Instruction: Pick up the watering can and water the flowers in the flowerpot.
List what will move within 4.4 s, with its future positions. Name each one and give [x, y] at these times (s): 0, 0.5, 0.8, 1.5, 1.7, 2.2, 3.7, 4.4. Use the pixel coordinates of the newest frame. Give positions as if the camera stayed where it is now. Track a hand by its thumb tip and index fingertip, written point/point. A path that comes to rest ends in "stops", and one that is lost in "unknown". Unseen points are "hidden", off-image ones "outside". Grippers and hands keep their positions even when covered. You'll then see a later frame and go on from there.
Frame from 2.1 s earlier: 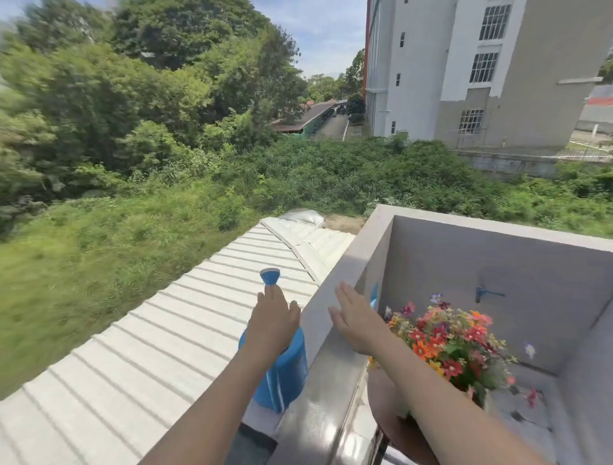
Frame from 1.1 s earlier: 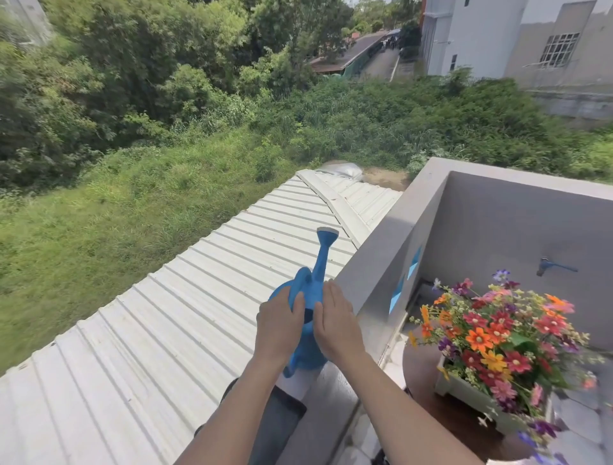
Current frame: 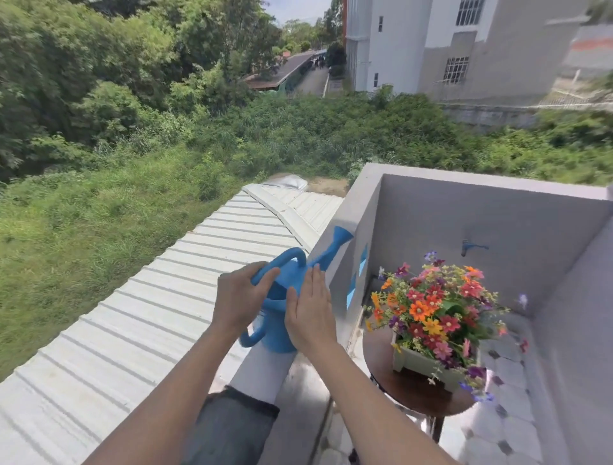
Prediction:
blue watering can: [284, 295] [310, 266] [315, 270] [273, 289] [278, 286] [277, 281] [331, 242] [314, 243]
left hand: [275, 266]/[275, 270] [346, 214]/[337, 211] [373, 220]/[361, 217] [346, 241]/[338, 235] [352, 236]/[341, 231] [355, 233]/[345, 231] [395, 205]/[381, 205] [378, 204]/[362, 205]
right hand: [294, 284]/[313, 262] [336, 244]/[367, 239] [346, 247]/[373, 249] [304, 267]/[337, 274] [310, 262]/[343, 269] [314, 257]/[343, 265] [359, 222]/[375, 236] [339, 222]/[354, 237]

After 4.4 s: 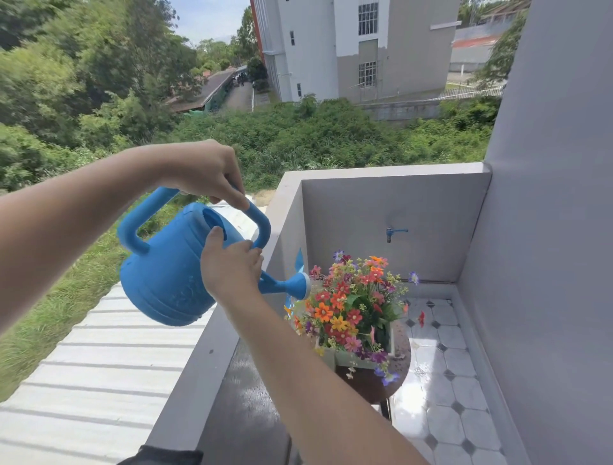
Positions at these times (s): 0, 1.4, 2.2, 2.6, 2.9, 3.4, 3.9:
blue watering can: [182, 259] [181, 287] [186, 280] [199, 262] [176, 277] [205, 269] [177, 318]
left hand: [252, 206]/[237, 210] [256, 232]/[246, 236] [259, 225]/[248, 229] [254, 203]/[241, 210] [245, 217]/[233, 221] [265, 205]/[254, 211] [223, 251]/[217, 255]
right hand: [216, 231]/[247, 243] [214, 260]/[253, 266] [221, 250]/[252, 259] [223, 231]/[257, 236] [210, 242]/[244, 250] [238, 237]/[271, 240] [195, 285]/[240, 274]

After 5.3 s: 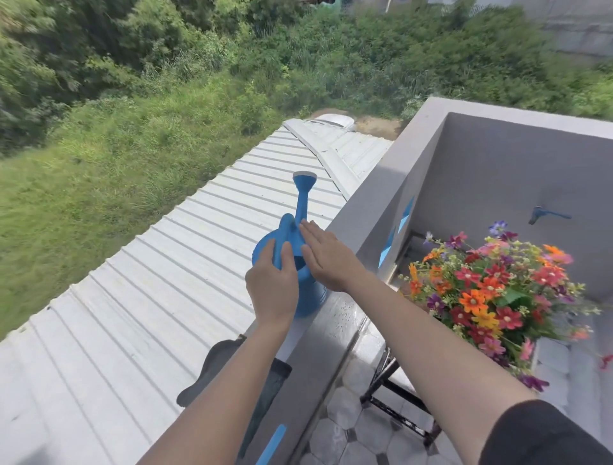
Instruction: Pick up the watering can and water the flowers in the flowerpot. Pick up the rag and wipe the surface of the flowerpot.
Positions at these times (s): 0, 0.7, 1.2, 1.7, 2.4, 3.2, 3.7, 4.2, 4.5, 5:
blue watering can: [295, 251] [300, 268] stops
dark rag with yellow lining: [222, 364] [222, 364] [245, 391] [405, 424] [409, 320] [453, 271] [464, 252] [475, 272] [454, 267] [483, 284]
pale green flowerpot with colorful flowers: [493, 312] [493, 312] [493, 312] [493, 312] [493, 312] [490, 279] [499, 270] [496, 266] [490, 267] [490, 265]
left hand: [281, 243]/[282, 243] [241, 335]/[230, 345] [250, 338]/[240, 351] [394, 408]/[395, 384] [382, 301]/[392, 307] [431, 266]/[423, 256] [472, 270]/[456, 253] [468, 294]/[479, 278] [444, 284]/[453, 268] [477, 308]/[488, 292]
right hand: [304, 245]/[303, 223] [282, 350]/[308, 340] [283, 348]/[285, 350] [429, 367]/[427, 371] [493, 368]/[490, 344] [503, 294]/[499, 297] [509, 281]/[524, 306] [508, 284]/[524, 306] [507, 283]/[521, 305] [506, 280]/[518, 297]

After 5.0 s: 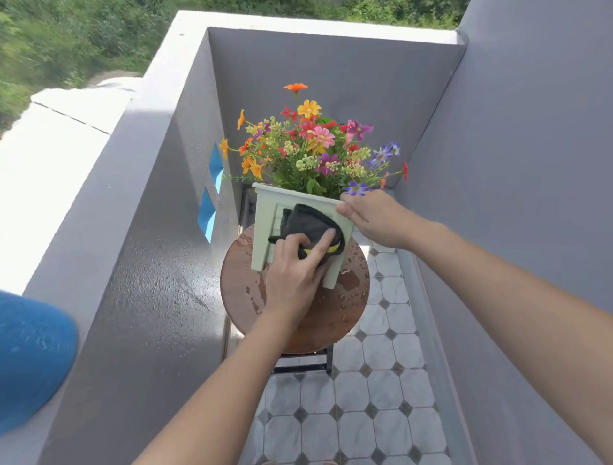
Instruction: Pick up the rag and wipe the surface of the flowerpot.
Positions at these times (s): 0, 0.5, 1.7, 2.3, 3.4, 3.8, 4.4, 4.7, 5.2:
dark rag with yellow lining: [309, 227] [269, 204] [257, 189] [245, 224] [294, 261] [292, 204] [278, 196] [259, 188] [261, 200]
pale green flowerpot with colorful flowers: [308, 197] [312, 191] [312, 184] [303, 195] [306, 198] [322, 192] [319, 188] [317, 189] [312, 188]
left hand: [322, 251]/[325, 227] [275, 229]/[274, 204] [280, 210]/[269, 193] [269, 186]/[263, 215] [287, 191]/[274, 222] [312, 216]/[300, 197] [293, 208]/[284, 192] [276, 199]/[268, 193] [279, 208]/[269, 198]
right hand: [336, 205]/[353, 218] [337, 201]/[358, 218] [338, 198]/[359, 214] [336, 205]/[356, 220] [329, 204]/[335, 222] [351, 200]/[356, 222] [342, 196]/[350, 219] [349, 196]/[354, 219] [349, 195]/[355, 218]

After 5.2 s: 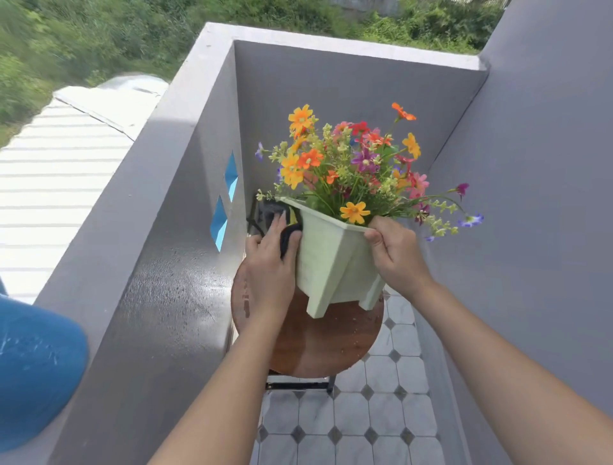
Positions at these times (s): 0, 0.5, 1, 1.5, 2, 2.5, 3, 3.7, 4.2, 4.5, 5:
dark rag with yellow lining: [278, 217] [308, 239] [279, 222] [255, 263] [289, 274] [307, 293] [303, 229] [298, 235] [292, 248] [326, 240] [329, 237]
pale green flowerpot with colorful flowers: [340, 219] [334, 213] [338, 221] [335, 233] [360, 239] [356, 231] [362, 242] [373, 242] [375, 246] [373, 243] [371, 238]
left hand: [296, 227]/[285, 215] [328, 268]/[316, 246] [299, 233]/[286, 218] [284, 207]/[281, 222] [309, 222]/[299, 239] [308, 224]/[304, 253] [308, 226]/[306, 211] [308, 243]/[305, 240] [301, 242]/[300, 257] [355, 257]/[341, 242] [345, 249]/[334, 229]
right hand: [369, 220]/[371, 242] [365, 213]/[369, 234] [368, 219]/[370, 237] [379, 229]/[379, 248] [388, 282]/[393, 256] [339, 242]/[348, 252] [380, 243]/[375, 261] [416, 244]/[402, 262] [401, 249]/[404, 272] [404, 245]/[393, 263] [403, 243]/[393, 264]

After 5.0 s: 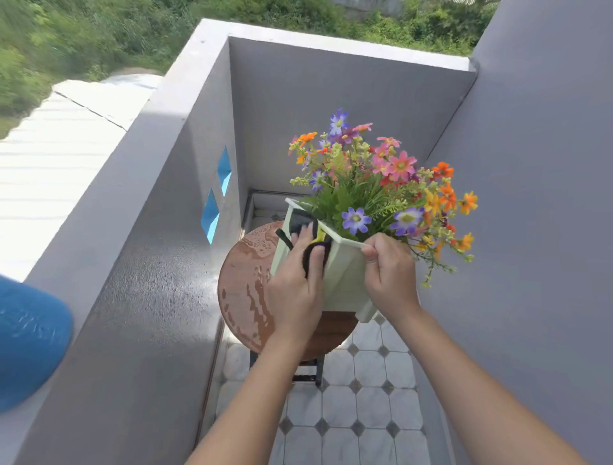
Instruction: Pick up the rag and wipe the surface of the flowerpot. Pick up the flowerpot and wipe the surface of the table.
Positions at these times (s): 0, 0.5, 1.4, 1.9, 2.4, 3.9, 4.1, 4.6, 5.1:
dark rag with yellow lining: [306, 228] [266, 243] [268, 257] [272, 238] [282, 230] [265, 267] [265, 269] [282, 265] [338, 230]
pale green flowerpot with colorful flowers: [347, 230] [339, 237] [331, 231] [327, 239] [346, 245] [333, 253] [331, 250] [355, 258] [451, 240]
left hand: [320, 239]/[313, 221] [262, 236]/[269, 242] [283, 208]/[269, 224] [283, 226]/[285, 243] [284, 203]/[291, 226] [275, 217]/[270, 228] [264, 223]/[263, 227] [296, 216]/[290, 222] [347, 184]/[340, 208]
right hand: [375, 235]/[368, 255] [366, 237]/[367, 258] [387, 253]/[371, 233] [346, 245]/[359, 263] [382, 254]/[388, 273] [376, 264]/[388, 259] [377, 256]/[374, 265] [402, 286]/[392, 284] [506, 277]/[494, 264]

